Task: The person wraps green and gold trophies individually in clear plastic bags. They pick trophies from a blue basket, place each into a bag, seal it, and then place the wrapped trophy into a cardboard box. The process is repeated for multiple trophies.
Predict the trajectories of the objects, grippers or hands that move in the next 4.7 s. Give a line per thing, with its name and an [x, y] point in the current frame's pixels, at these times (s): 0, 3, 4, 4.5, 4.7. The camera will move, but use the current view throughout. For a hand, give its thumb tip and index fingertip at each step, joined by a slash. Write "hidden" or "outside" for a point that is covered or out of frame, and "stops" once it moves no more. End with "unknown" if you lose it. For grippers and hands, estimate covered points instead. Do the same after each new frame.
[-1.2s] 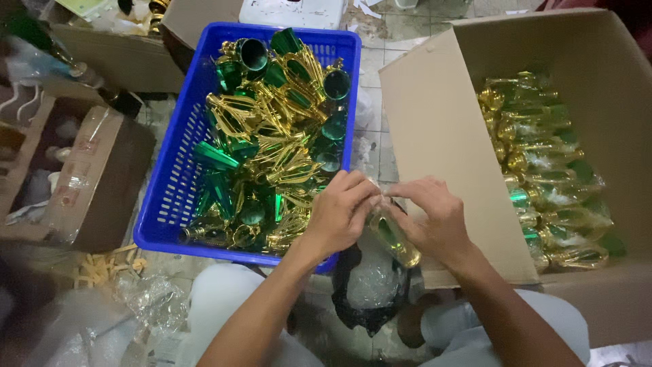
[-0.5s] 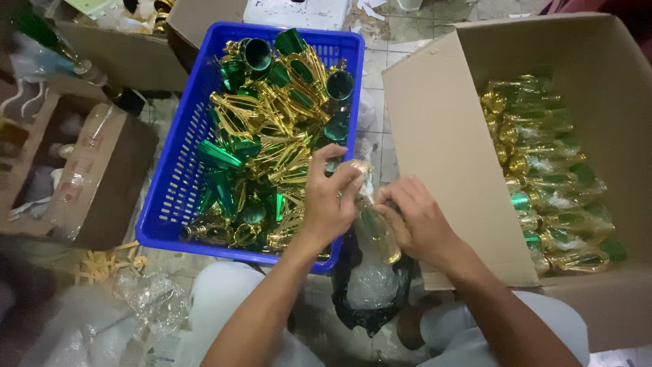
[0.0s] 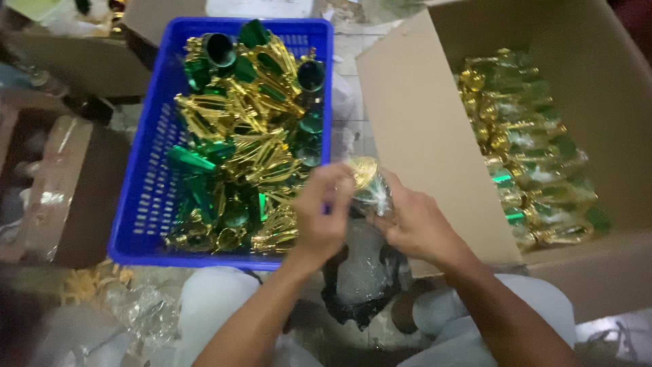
bagged green and gold trophy: [369, 190] [509, 151] stops
right hand: [375, 231]/[375, 178] [461, 177]/[460, 153] [466, 188]/[465, 166] [402, 245]/[396, 221] [370, 268]/[372, 256]

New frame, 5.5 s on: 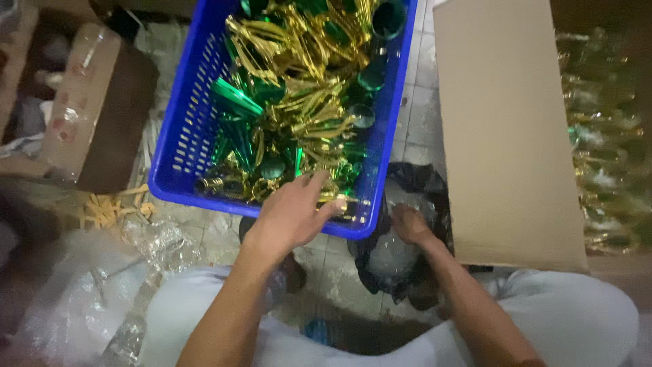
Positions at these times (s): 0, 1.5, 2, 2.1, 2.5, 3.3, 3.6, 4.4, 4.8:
clear plastic bag: hidden [440, 177] [436, 164] [434, 175] [416, 178] [461, 183] [480, 223] [465, 232] [447, 208]
left hand: [340, 206]/[326, 181] [380, 145]/[388, 172] [417, 170]/[383, 138] [442, 213]/[401, 150] [375, 171]/[373, 162] [462, 234]/[449, 228] [475, 291]/[465, 304] [412, 245]/[399, 236] [380, 148]/[388, 162]
right hand: [395, 212]/[387, 210] [498, 193]/[520, 173] [487, 192]/[483, 172] [476, 180]/[471, 169] [460, 190]/[504, 159] [442, 178]/[439, 162] [461, 163]/[502, 140] [381, 213]/[472, 151] [363, 224]/[428, 128]

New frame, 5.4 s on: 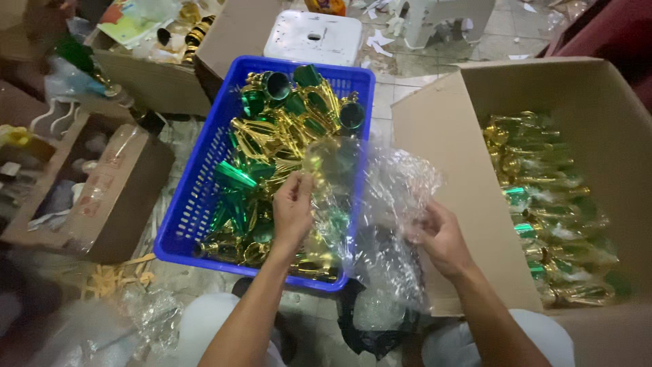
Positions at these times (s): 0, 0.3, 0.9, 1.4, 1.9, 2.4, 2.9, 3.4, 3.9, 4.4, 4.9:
clear plastic bag: [375, 214] [378, 216] [345, 227] [258, 230] [138, 176] [175, 167] [174, 172] [221, 149] [90, 179] [138, 151] [215, 145]
gold trophy frame: hidden hidden hidden hidden hidden [310, 258] [286, 224] [207, 180] [102, 203] [152, 187] [243, 188]
green trophy cup insert: hidden hidden hidden hidden hidden hidden hidden hidden hidden [254, 195] [291, 148]
left hand: [312, 181]/[320, 194] [317, 186]/[320, 201] [358, 243]/[342, 243] [208, 221]/[212, 211] [122, 202]/[121, 199] [159, 170]/[163, 157] [218, 182]/[217, 166] [192, 181]/[195, 178] [74, 214]/[74, 222] [125, 192]/[134, 199] [218, 184]/[227, 190]
right hand: [406, 235]/[407, 202] [426, 216]/[412, 214] [347, 231]/[349, 229] [328, 239]/[326, 223] [305, 232]/[304, 232] [323, 276]/[321, 269] [284, 218]/[278, 216] [258, 135]/[255, 135] [231, 229]/[232, 197] [257, 186]/[261, 186] [307, 141]/[307, 146]

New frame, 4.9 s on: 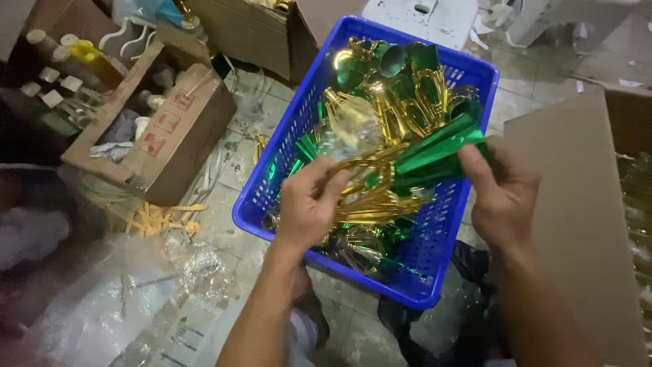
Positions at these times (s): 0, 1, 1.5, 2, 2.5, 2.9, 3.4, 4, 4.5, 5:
clear plastic bag: [351, 131] [364, 132] [353, 129] [229, 132] [236, 128] [234, 131] [224, 128] stops
gold trophy frame: [372, 189] [394, 192] [380, 183] [258, 141] [261, 136] [257, 142] [250, 143] stops
green trophy cup insert: [438, 155] [437, 176] [418, 160] [263, 115] [267, 115] [260, 119] [253, 115] stops
left hand: [347, 178]/[349, 185] [370, 187]/[369, 190] [346, 181]/[349, 180] [221, 149]/[224, 149] [224, 138]/[229, 153] [221, 141]/[223, 144] [208, 146]/[199, 128] [215, 143]/[214, 137] [211, 142]/[212, 158] [216, 141]/[216, 148]
right hand: [467, 154]/[459, 157] [459, 184]/[458, 131] [459, 179]/[447, 104] [354, 229]/[357, 233] [362, 255]/[348, 241] [369, 230]/[359, 230] [360, 216]/[354, 207] [355, 245]/[362, 253] [361, 281]/[361, 286] [361, 283]/[362, 284]

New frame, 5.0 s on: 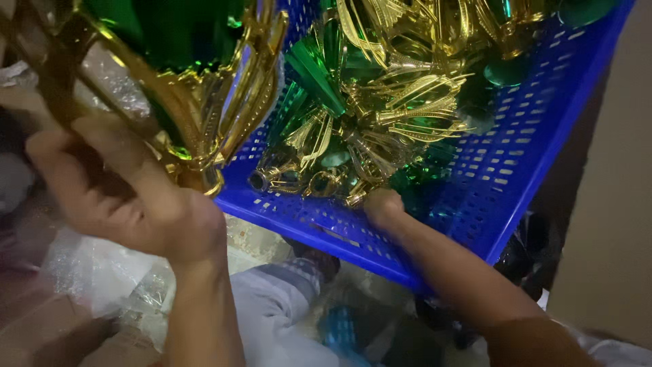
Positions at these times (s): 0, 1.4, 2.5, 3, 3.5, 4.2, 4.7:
clear plastic bag: [112, 87] outside outside outside [620, 186] [522, 208] [537, 259]
gold trophy frame: [183, 107] outside outside outside outside outside [544, 271]
green trophy cup insert: [168, 36] outside outside outside outside outside [557, 266]
gold trophy lid: hidden outside outside outside outside outside [569, 248]
left hand: [90, 130]/[107, 134] outside/[624, 289] outside outside [598, 197]/[585, 186] [582, 238]/[570, 239] [613, 210]/[575, 210]
right hand: [377, 220]/[378, 219] outside outside outside outside outside [515, 272]/[608, 247]

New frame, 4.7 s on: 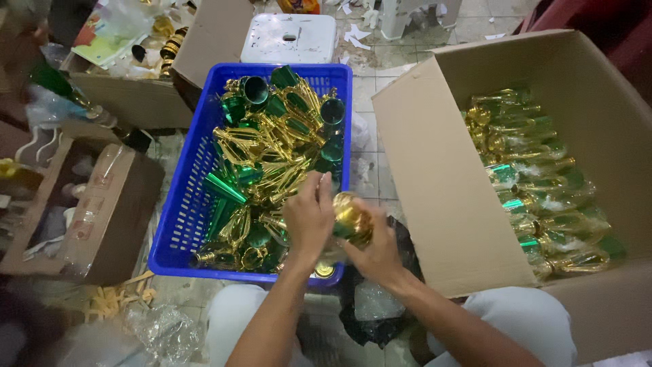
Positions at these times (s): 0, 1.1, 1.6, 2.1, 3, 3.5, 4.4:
clear plastic bag: [331, 224] [425, 190] [362, 192] [315, 203] [303, 204] [292, 217] [342, 233]
gold trophy frame: [344, 232] [380, 172] [364, 207] [328, 222] [303, 222] [299, 235] [341, 240]
green trophy cup insert: [348, 226] [430, 167] [370, 211] hidden hidden hidden [336, 226]
gold trophy lid: [348, 214] [457, 172] [362, 181] [322, 199] [298, 199] [292, 211] [319, 199]
left hand: [328, 181]/[333, 192] [384, 217]/[385, 231] [414, 239]/[370, 214] [354, 216]/[358, 209] [337, 223]/[316, 201] [312, 233]/[319, 225] [336, 213]/[344, 204]
right hand: [333, 240]/[360, 204] [414, 179]/[464, 165] [399, 184]/[406, 164] [341, 219]/[338, 186] [325, 218]/[322, 191] [304, 236]/[302, 212] [370, 231]/[362, 220]

